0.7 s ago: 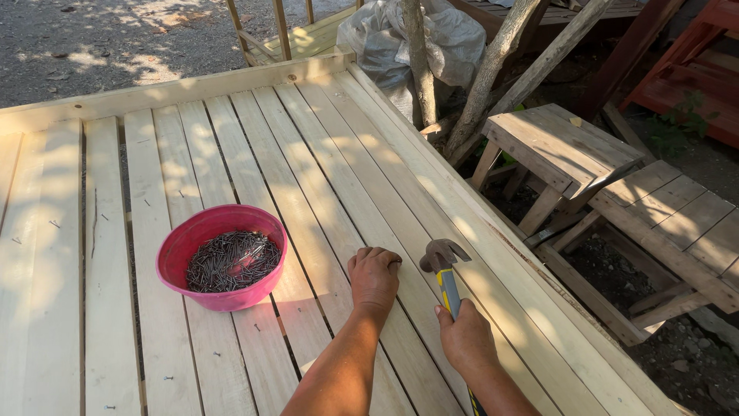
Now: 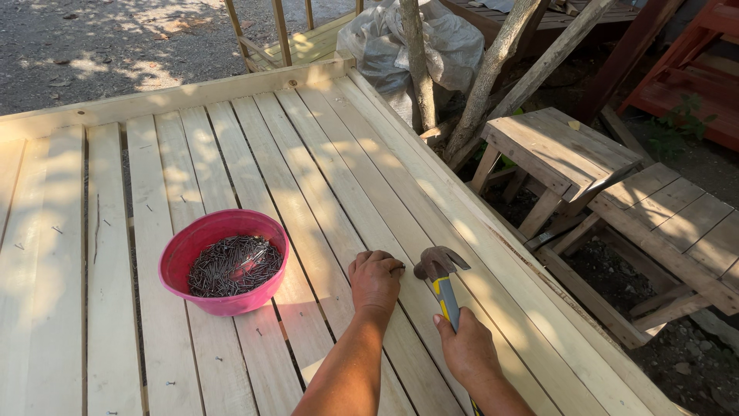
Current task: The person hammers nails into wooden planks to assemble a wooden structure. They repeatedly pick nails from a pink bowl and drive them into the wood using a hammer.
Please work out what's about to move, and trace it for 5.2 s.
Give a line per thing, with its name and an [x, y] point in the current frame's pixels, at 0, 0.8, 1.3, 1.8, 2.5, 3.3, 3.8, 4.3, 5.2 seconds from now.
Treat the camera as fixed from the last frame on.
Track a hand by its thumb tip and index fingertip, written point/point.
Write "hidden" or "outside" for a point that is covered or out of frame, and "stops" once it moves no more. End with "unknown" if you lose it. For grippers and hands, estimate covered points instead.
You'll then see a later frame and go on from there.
claw hammer with yellow and grey handle: [445, 294] [430, 284] [429, 282] [430, 279] [458, 288] stops
left hand: [400, 270]/[402, 267] [384, 292]/[387, 274] [387, 310]/[397, 290] [388, 310]/[399, 291] [386, 311]/[400, 291] [278, 253]/[270, 252] [273, 242]/[270, 241] [274, 243]/[277, 232] [361, 227]/[367, 221]
right hand: [435, 314]/[451, 331] [420, 304]/[441, 316] [422, 303]/[443, 315] [423, 299]/[442, 313] [447, 303]/[463, 321] stops

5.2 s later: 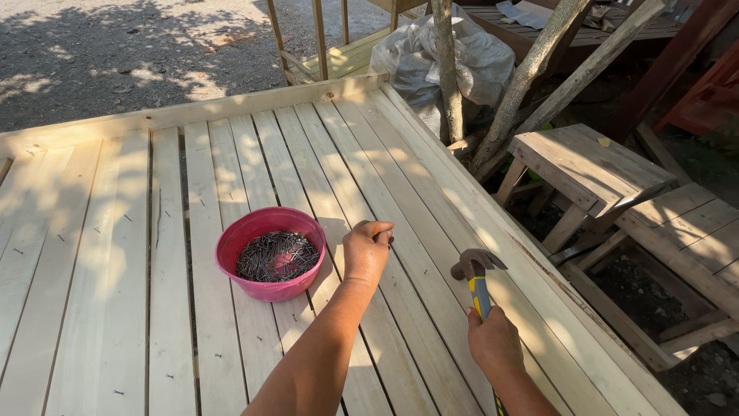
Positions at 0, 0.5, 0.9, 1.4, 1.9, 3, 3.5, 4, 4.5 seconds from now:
claw hammer with yellow and grey handle: [479, 292] [487, 289] [484, 289] [486, 290] [490, 286] [486, 276] [478, 283] [481, 280] [479, 277]
small metal nail: [390, 240] [439, 259] [443, 263] [449, 267] [448, 269] hidden hidden hidden hidden
left hand: [387, 230]/[393, 225] [443, 260]/[443, 257] [444, 262]/[446, 261] [448, 268]/[449, 265] [449, 269]/[449, 267] [443, 305]/[445, 291] stops
right hand: [469, 310]/[484, 325] [481, 309]/[496, 326] [477, 309]/[492, 326] [477, 311]/[492, 328] [480, 305]/[496, 323] [475, 288]/[489, 306] [466, 297]/[481, 316] stops

